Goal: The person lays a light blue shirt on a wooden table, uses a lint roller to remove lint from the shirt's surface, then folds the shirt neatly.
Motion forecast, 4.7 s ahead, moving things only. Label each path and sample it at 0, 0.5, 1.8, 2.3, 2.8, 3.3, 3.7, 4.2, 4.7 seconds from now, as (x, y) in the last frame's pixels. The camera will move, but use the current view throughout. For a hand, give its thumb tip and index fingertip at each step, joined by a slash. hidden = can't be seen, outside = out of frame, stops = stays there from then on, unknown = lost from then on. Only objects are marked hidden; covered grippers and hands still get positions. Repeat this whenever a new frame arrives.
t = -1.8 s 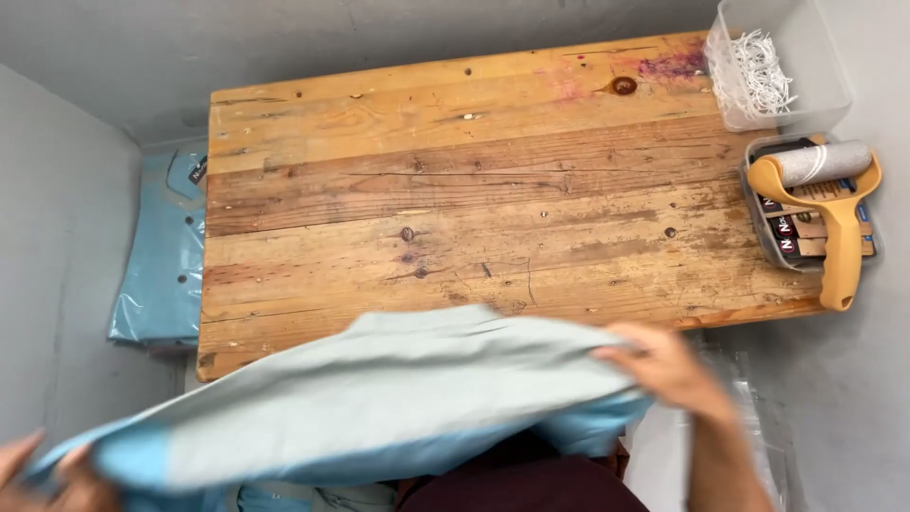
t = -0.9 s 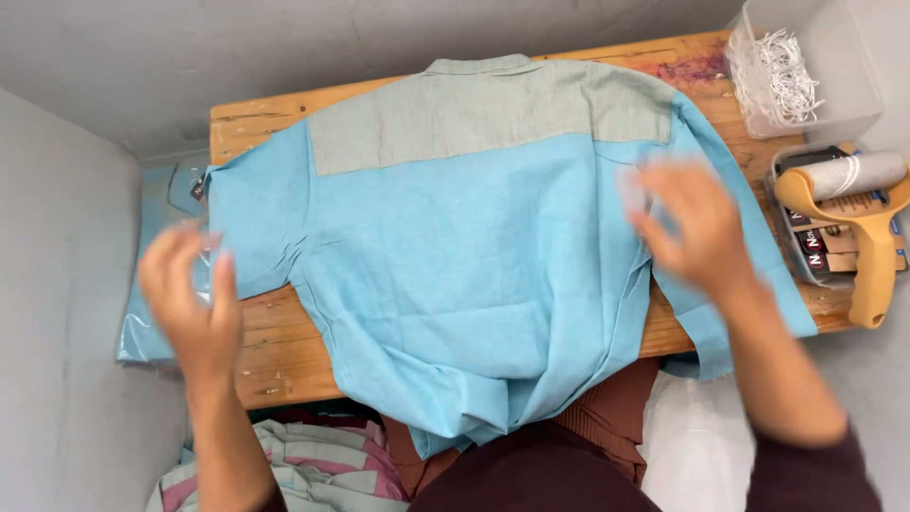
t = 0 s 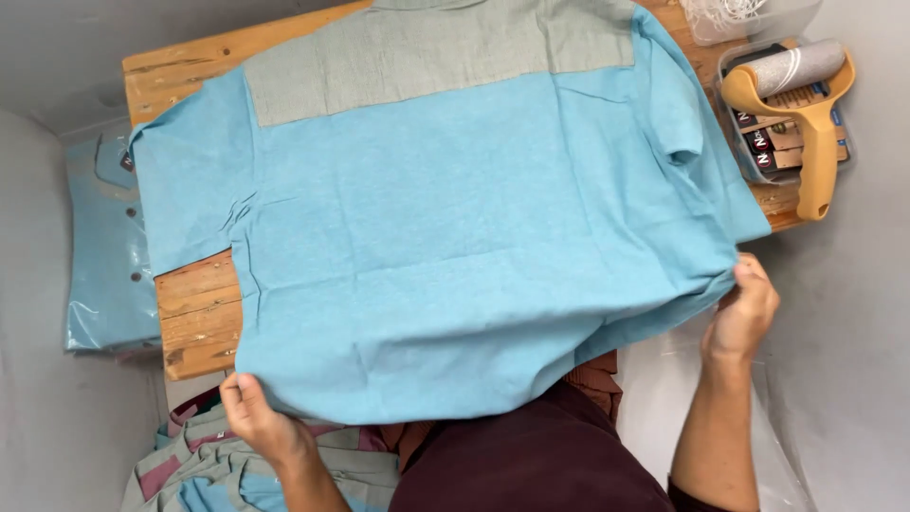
lint roller with yellow handle: (803, 108) (803, 108) (801, 81) (290, 103) (404, 203) (311, 25) (483, 177) (436, 8) (608, 224)
left hand: (239, 377)/(253, 378) (232, 373)/(198, 367) (213, 113)/(179, 90) (210, 113)/(191, 121) (193, 108)/(190, 92) (188, 109)/(190, 99) stops
right hand: (742, 270)/(731, 284) (719, 231)/(745, 209) (779, 138)/(810, 122) (328, 136)/(297, 111) (444, 239)/(415, 203) (342, 67)/(319, 32) (520, 214)/(497, 173) (460, 55)/(448, 14) (634, 261)/(624, 218)

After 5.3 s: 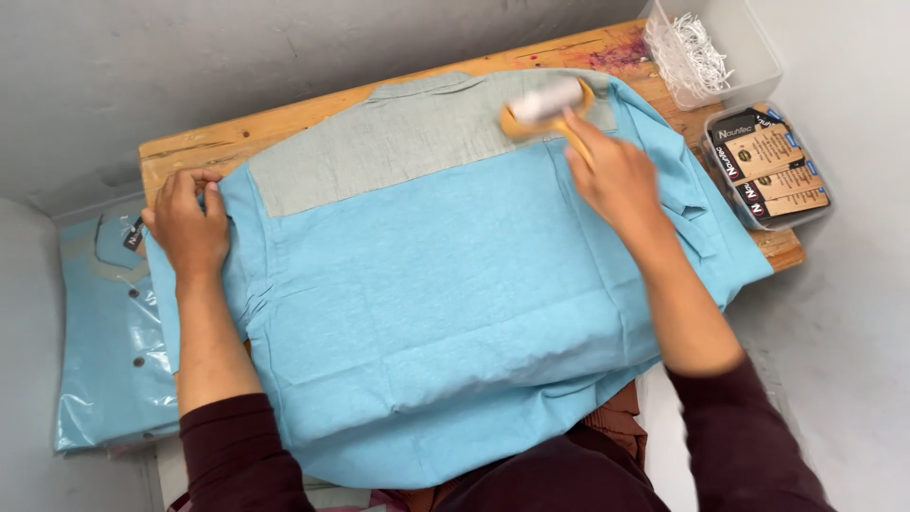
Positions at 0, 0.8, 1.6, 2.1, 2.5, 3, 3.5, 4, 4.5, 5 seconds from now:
lint roller with yellow handle: (555, 117) (565, 77) (534, 195) (700, 269) (365, 296) (505, 281) (261, 388) (477, 313) (330, 323) (351, 233)
left hand: (204, 190)/(216, 183) (204, 191)/(218, 184) (207, 492)/(195, 490) (281, 455)/(295, 470) (288, 444)/(299, 451) (283, 436)/(298, 452) (251, 489)/(297, 454) (283, 440)/(296, 460) (178, 508)/(182, 505) (236, 184)/(240, 169)
right hand: (578, 156)/(571, 115) (584, 109)/(581, 78) (571, 241)/(553, 197) (737, 277)/(716, 257) (395, 299)/(380, 293) (541, 282)/(516, 279) (298, 381)/(282, 379) (508, 319)/(481, 305) (381, 325)/(343, 315) (396, 236)/(368, 223)

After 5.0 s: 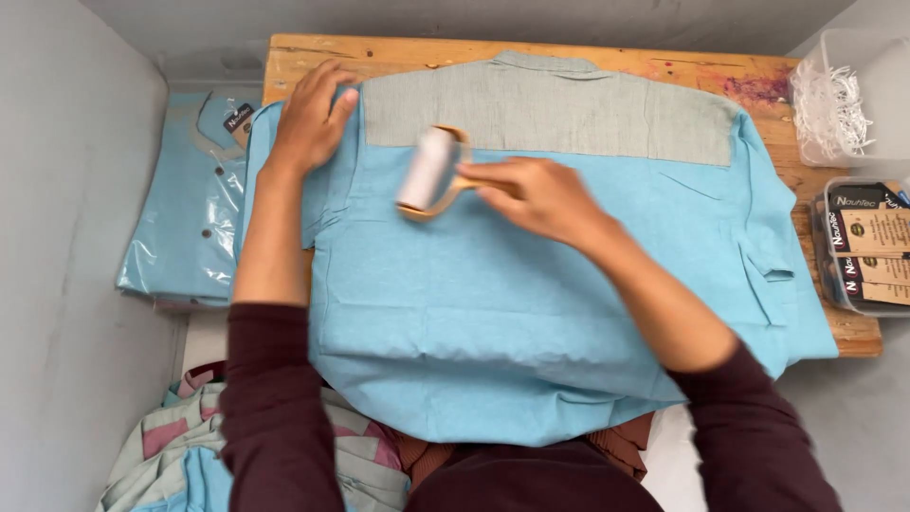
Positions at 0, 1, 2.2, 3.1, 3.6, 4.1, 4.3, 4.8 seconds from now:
lint roller with yellow handle: (444, 175) (451, 94) (658, 106) (755, 338) (695, 92) (827, 380) (704, 336) (587, 209)
left hand: (351, 97)/(355, 85) (331, 96)/(325, 97) (329, 96)/(324, 100) (325, 92)/(320, 93) (329, 94)/(322, 96) (320, 108)/(304, 79) (333, 169)/(316, 141) (319, 359)/(300, 359)
right hand: (486, 191)/(462, 171) (490, 99)/(471, 86) (692, 105)/(681, 95) (791, 391)/(776, 344) (712, 121)/(705, 97) (870, 431)/(859, 388) (752, 379)/(735, 338) (626, 240)/(609, 214)

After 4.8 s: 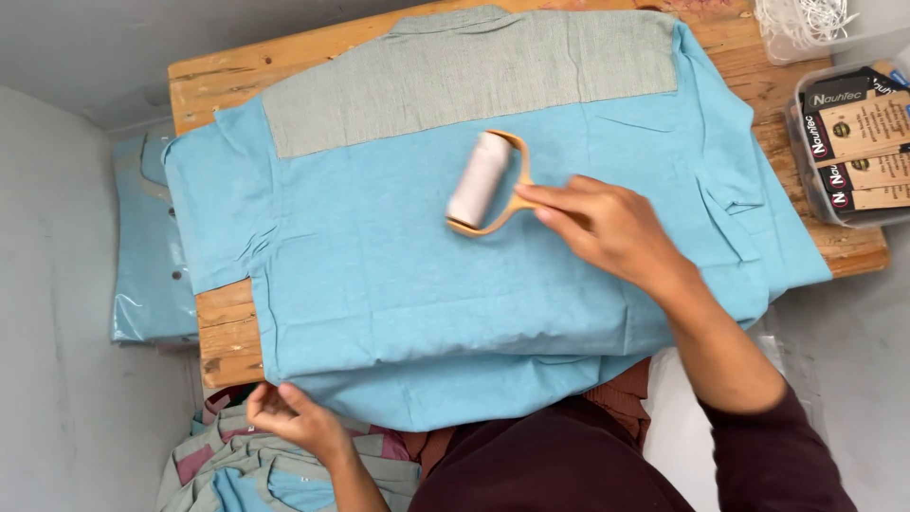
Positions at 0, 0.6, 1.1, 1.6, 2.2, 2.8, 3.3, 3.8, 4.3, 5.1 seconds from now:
lint roller with yellow handle: (499, 189) (447, 280) (440, 281) (299, 292) (459, 228) (368, 205) (302, 109) (586, 67) (337, 69) (568, 214)
left hand: (278, 390)/(264, 391) (283, 377)/(291, 386) (273, 373)/(284, 391) (261, 387)/(282, 377) (270, 373)/(279, 393) (185, 330)/(156, 330) (252, 93)/(238, 99) (262, 91)/(240, 117) (266, 99)/(238, 127) (260, 95)/(237, 119)
right hand: (547, 214)/(525, 188) (492, 288)/(460, 274) (488, 289)/(456, 277) (341, 302)/(316, 287) (494, 240)/(468, 227) (410, 209)/(384, 196) (335, 113)/(320, 103) (633, 62)/(613, 45) (378, 67)/(356, 61) (610, 250)/(590, 216)

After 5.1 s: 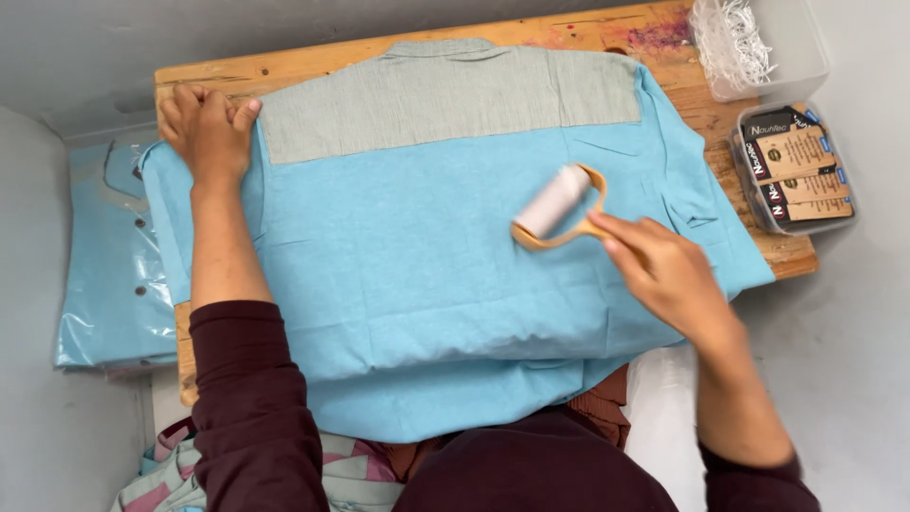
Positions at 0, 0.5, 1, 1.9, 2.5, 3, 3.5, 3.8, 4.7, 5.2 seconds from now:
lint roller with yellow handle: (569, 213) (624, 273) (596, 71) (551, 266) (631, 254) (302, 325) (483, 225) (330, 201) (351, 110) (578, 146)
left hand: (257, 101)/(231, 123) (273, 286)/(250, 258) (278, 358)/(258, 338) (274, 382)/(234, 396) (262, 391)/(231, 393) (260, 388)/(237, 394) (263, 285)/(262, 265) (278, 273)/(267, 256) (284, 279)/(270, 261) (282, 279)/(265, 261)
right hand: (609, 245)/(589, 215) (669, 311)/(649, 279) (622, 98)/(616, 84) (609, 278)/(588, 265) (684, 272)/(659, 255) (342, 323)/(321, 320) (520, 238)/(495, 219) (375, 210)/(350, 196) (386, 116)/(365, 103) (622, 155)/(603, 135)

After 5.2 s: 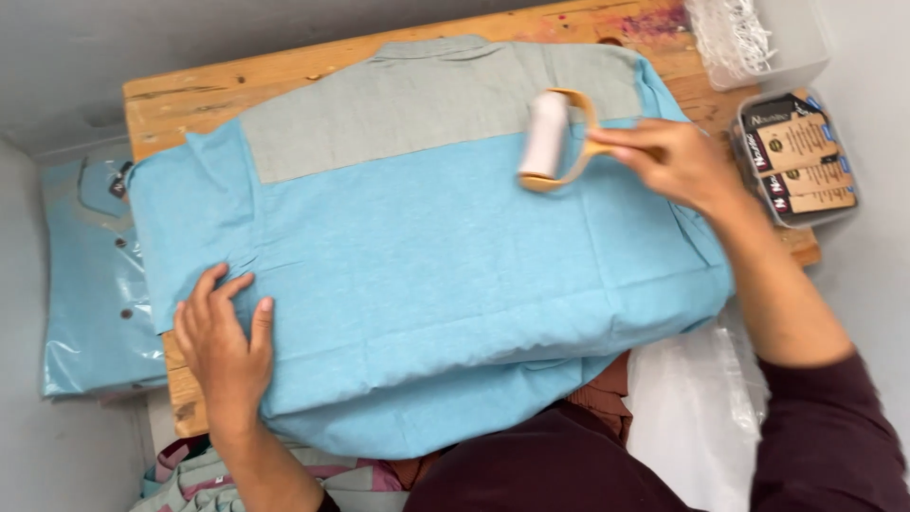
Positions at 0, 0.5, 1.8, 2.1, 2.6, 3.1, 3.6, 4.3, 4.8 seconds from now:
light blue shirt with grey yoke: (462, 249) (462, 249) (472, 233) (440, 198) (436, 194) (455, 177) (463, 188) stops
lint roller with yellow handle: (566, 142) (806, 170) (815, 168) (815, 168) (815, 168) (815, 168) (809, 158) (468, 165) (240, 73)
left hand: (265, 299)/(246, 280) (198, 402)/(189, 396) (79, 177)/(101, 190) (162, 69)/(143, 110) (205, 75)/(186, 94) (203, 71)/(186, 88) (187, 131)/(167, 106) (163, 131)/(164, 111) (201, 126)/(178, 108)
right hand: (612, 152)/(592, 132) (826, 218)/(850, 178) outside/(787, 38) outside (587, 27)/(587, 16) (733, 197)/(747, 195) (792, 223)/(846, 197) (526, 193)/(500, 170) (300, 95)/(248, 69)

